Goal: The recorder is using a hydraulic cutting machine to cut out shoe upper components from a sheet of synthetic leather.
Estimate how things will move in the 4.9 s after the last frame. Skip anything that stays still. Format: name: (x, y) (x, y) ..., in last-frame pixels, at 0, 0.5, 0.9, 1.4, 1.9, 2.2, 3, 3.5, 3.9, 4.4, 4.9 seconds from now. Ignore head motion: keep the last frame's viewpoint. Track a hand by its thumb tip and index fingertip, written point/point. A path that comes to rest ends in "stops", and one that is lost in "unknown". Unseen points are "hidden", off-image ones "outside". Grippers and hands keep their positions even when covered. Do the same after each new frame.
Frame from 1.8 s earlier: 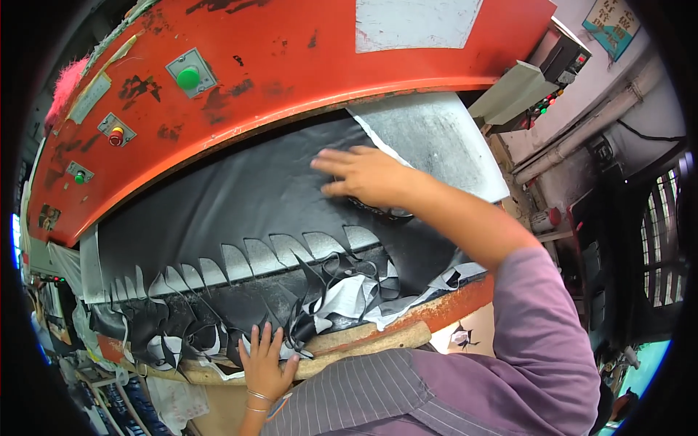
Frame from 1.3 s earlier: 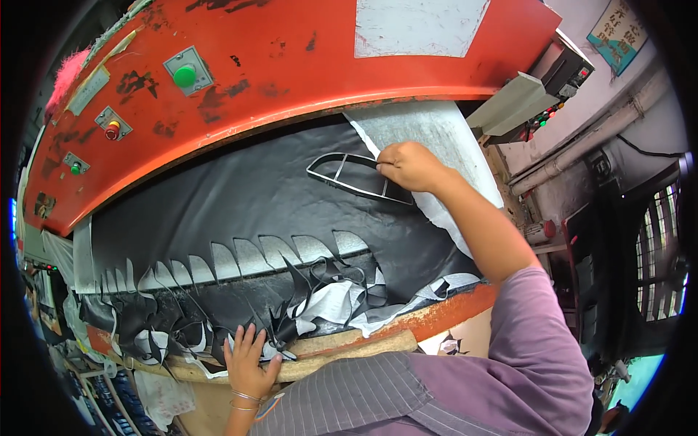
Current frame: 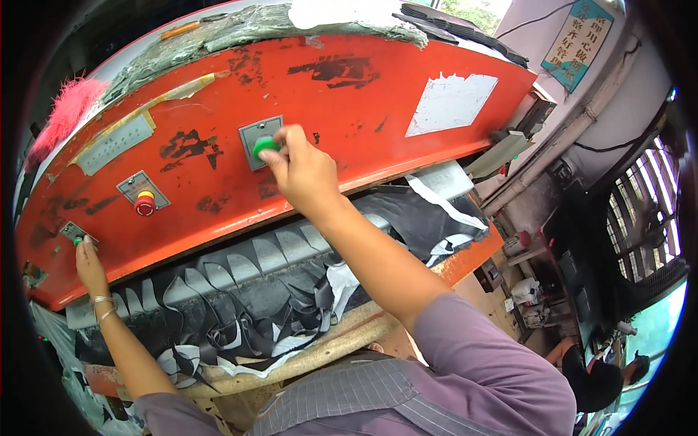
curved steel cutting die: hidden hidden (379, 176) (377, 180) (312, 177) (309, 181) (326, 179) (326, 190) stops
sliding press table with cutting board: (289, 286) (292, 280) (289, 280) (295, 283) (295, 283) (295, 283) (295, 283) (295, 283) (295, 283) (284, 279) (282, 269)
left hand: (77, 250)/(85, 251) (283, 355)/(278, 353) (281, 365)/(278, 358) (258, 203)/(245, 186) (287, 208)/(283, 198) (288, 224)/(278, 191) (301, 225)/(303, 192) (243, 222)/(239, 199) (68, 237)/(60, 251) (257, 341)/(255, 340) (264, 359)/(262, 358)
right hand: (263, 166)/(279, 139) (332, 355)/(328, 332) (342, 347)/(334, 330) (351, 190)/(354, 187) (336, 209)/(326, 206) (336, 214)/(338, 188) (342, 224)/(343, 213) (360, 226)/(365, 206) (257, 181)/(269, 158) (324, 349)/(327, 325) (322, 308)/(321, 288)

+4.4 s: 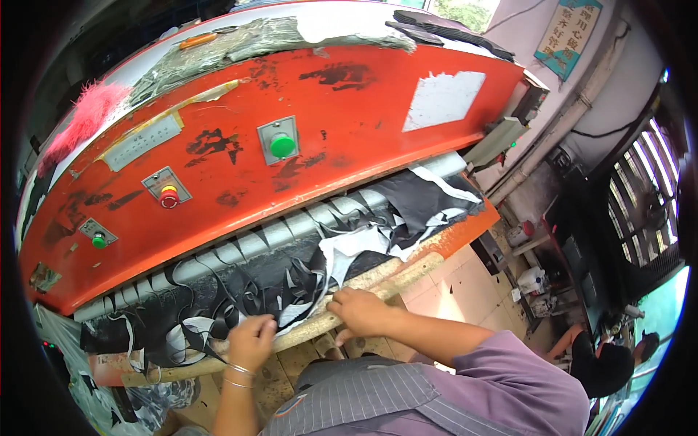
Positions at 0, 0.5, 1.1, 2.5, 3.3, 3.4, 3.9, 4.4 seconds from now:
curved steel cutting die: (330, 178) (330, 178) (315, 180) hidden (321, 198) (321, 198) (296, 186) (291, 192)
left hand: (267, 323)/(265, 323) (274, 340)/(272, 340) (289, 208)/(278, 181) (144, 268)/(126, 252) (281, 342)/(279, 336) (232, 293)/(231, 288) (271, 209)/(264, 189) (271, 218)/(265, 188)
right hand: (333, 329)/(334, 306) (329, 289)/(328, 270) (326, 213)/(334, 206) (304, 225)/(320, 209) (347, 295)/(343, 277) (334, 244)/(339, 228) (307, 219)/(318, 213) (301, 232)/(307, 221)

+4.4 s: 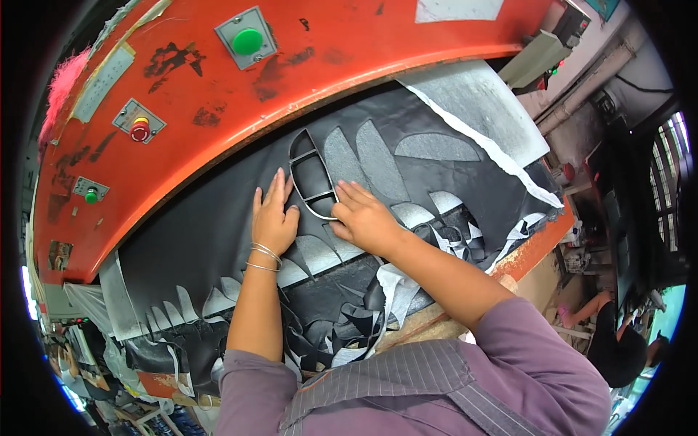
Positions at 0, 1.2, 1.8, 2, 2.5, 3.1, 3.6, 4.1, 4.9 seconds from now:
curved steel cutting die: (313, 174) hidden (313, 196) (319, 166) (315, 261) (295, 185) (287, 183) (280, 210) (280, 210)
sliding press table with cutting board: (327, 245) (321, 251) (305, 254) (305, 254) (305, 254) (305, 254) (305, 254) (305, 254) (301, 279)
stack of cut leather pieces: hidden hidden hidden hidden (311, 272) (285, 304) (292, 303) (170, 292) (305, 369)
left hand: (291, 209)/(278, 170) (349, 354)/(345, 352) (256, 344)/(248, 330) (266, 258)/(264, 241) (303, 238)/(320, 238) (294, 304)/(291, 289) (297, 301)/(295, 289) (172, 278)/(175, 272) (316, 373)/(298, 361)
right hand: (332, 226)/(338, 211) (377, 357)/(371, 342) (321, 257)/(339, 210) (320, 196)/(337, 164) (340, 299)/(328, 265) (310, 219)/(320, 181) (321, 222)/(314, 189) (316, 224)/(318, 176) (345, 368)/(340, 351)

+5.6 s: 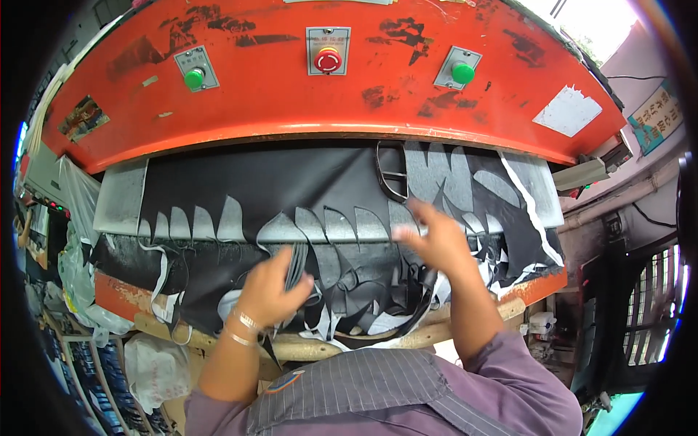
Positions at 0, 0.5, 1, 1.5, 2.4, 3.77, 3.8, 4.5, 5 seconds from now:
curved steel cutting die: (393, 170) (435, 175) (347, 240) (346, 181) (344, 179) hidden hidden (331, 192) (337, 187)
sliding press table with cutting board: (327, 240) (327, 240) (327, 240) (327, 240) (327, 240) (327, 240) (327, 240) (318, 244) (312, 248)
stack of cut leather pieces: (293, 272) (328, 250) (326, 258) (320, 236) (317, 245) (177, 163) (181, 181) (270, 321) (270, 231)
left hand: (314, 283)/(298, 270) (352, 255)/(345, 233) (331, 242)/(341, 240) (334, 249)/(315, 218) (334, 256)/(310, 215) (196, 173)/(179, 161) (202, 193)/(185, 178) (281, 338)/(263, 320) (273, 251)/(271, 225)
right hand: (392, 235)/(413, 209) (430, 178)/(446, 154) (369, 279)/(362, 252) (363, 185)/(349, 182) (369, 194)/(375, 172) (490, 122)/(535, 115) (484, 140)/(528, 129) (323, 347)/(320, 329) (365, 183)/(365, 170)

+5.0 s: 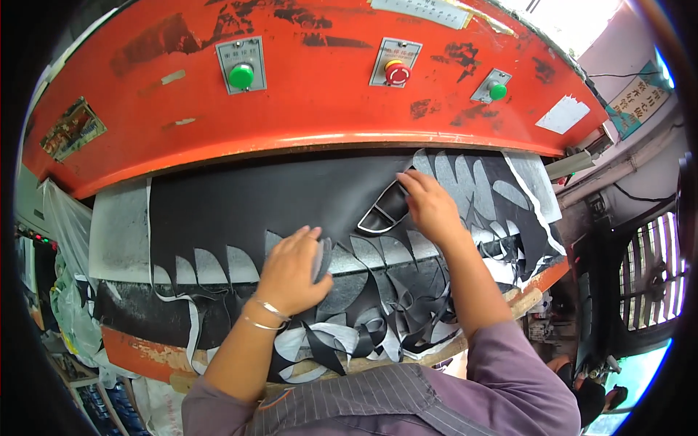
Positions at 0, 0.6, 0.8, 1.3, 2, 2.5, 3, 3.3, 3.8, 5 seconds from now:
curved steel cutting die: (388, 204) (379, 196) (356, 191) (351, 190) (353, 193) (353, 193) (353, 193) (353, 193) (372, 193) (313, 216)
sliding press table with cutting board: (333, 262) (333, 262) (333, 262) (333, 262) (333, 262) (333, 262) (331, 274) (325, 276) stops
stack of cut leather pieces: (316, 259) (334, 279) (330, 275) (326, 261) (262, 240) (256, 184) (319, 362) (318, 366) (304, 257) (189, 212)
left hand: (323, 280)/(316, 252) (334, 292)/(331, 261) (332, 289)/(331, 252) (334, 284)/(326, 230) (284, 242)/(281, 230) (267, 194)/(239, 171) (326, 375)/(309, 360) (321, 380)/(303, 364) (314, 273)/(305, 235) (221, 203)/(209, 196)
right hand: (409, 195)/(407, 181) (393, 181)/(398, 175) (370, 178)/(379, 174) (371, 195)/(380, 150) (450, 143)/(466, 124) (541, 130)/(562, 132) (347, 372)/(347, 357) (352, 372)/(356, 355) (351, 234)/(369, 233) (480, 147)/(495, 125)

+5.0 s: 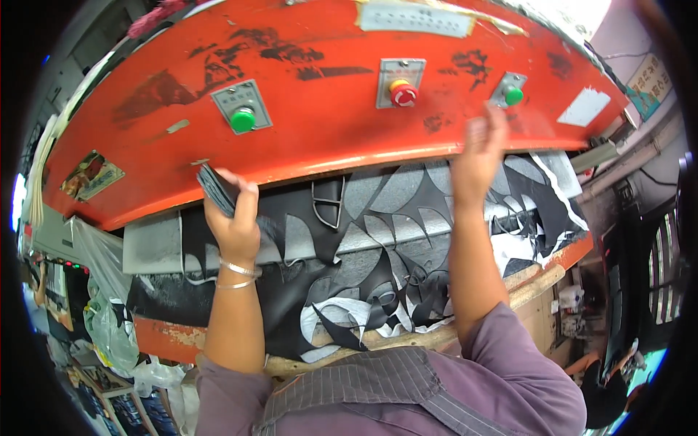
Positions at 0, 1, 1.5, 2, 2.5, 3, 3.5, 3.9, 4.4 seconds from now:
curved steel cutting die: (329, 199) (329, 199) (343, 190) (297, 177) (283, 219) (283, 219) (283, 219) (283, 219) (261, 187)
sliding press table with cutting board: (349, 262) (342, 275) (338, 245) (338, 245) (338, 245) (338, 245) (346, 273) (335, 260) (309, 249)
stack of cut leather pieces: (224, 196) (302, 356) (230, 283) (286, 219) (269, 222) (261, 157) (288, 351) (281, 346) (237, 226)
left hand: (250, 188)/(240, 183) (309, 366)/(290, 351) (246, 292)/(246, 280) (295, 218)/(292, 191) (282, 211)/(279, 194) (271, 171)/(253, 154) (293, 361)/(279, 346) (285, 359)/(277, 342) (248, 222)/(250, 211)
right hand: (464, 126)/(481, 106) (340, 367)/(345, 351) (350, 222)/(368, 224) (311, 220)/(320, 210) (305, 219)/(323, 185) (515, 92)/(548, 103) (320, 372)/(320, 351) (306, 279)/(318, 258) (298, 226)/(308, 217)

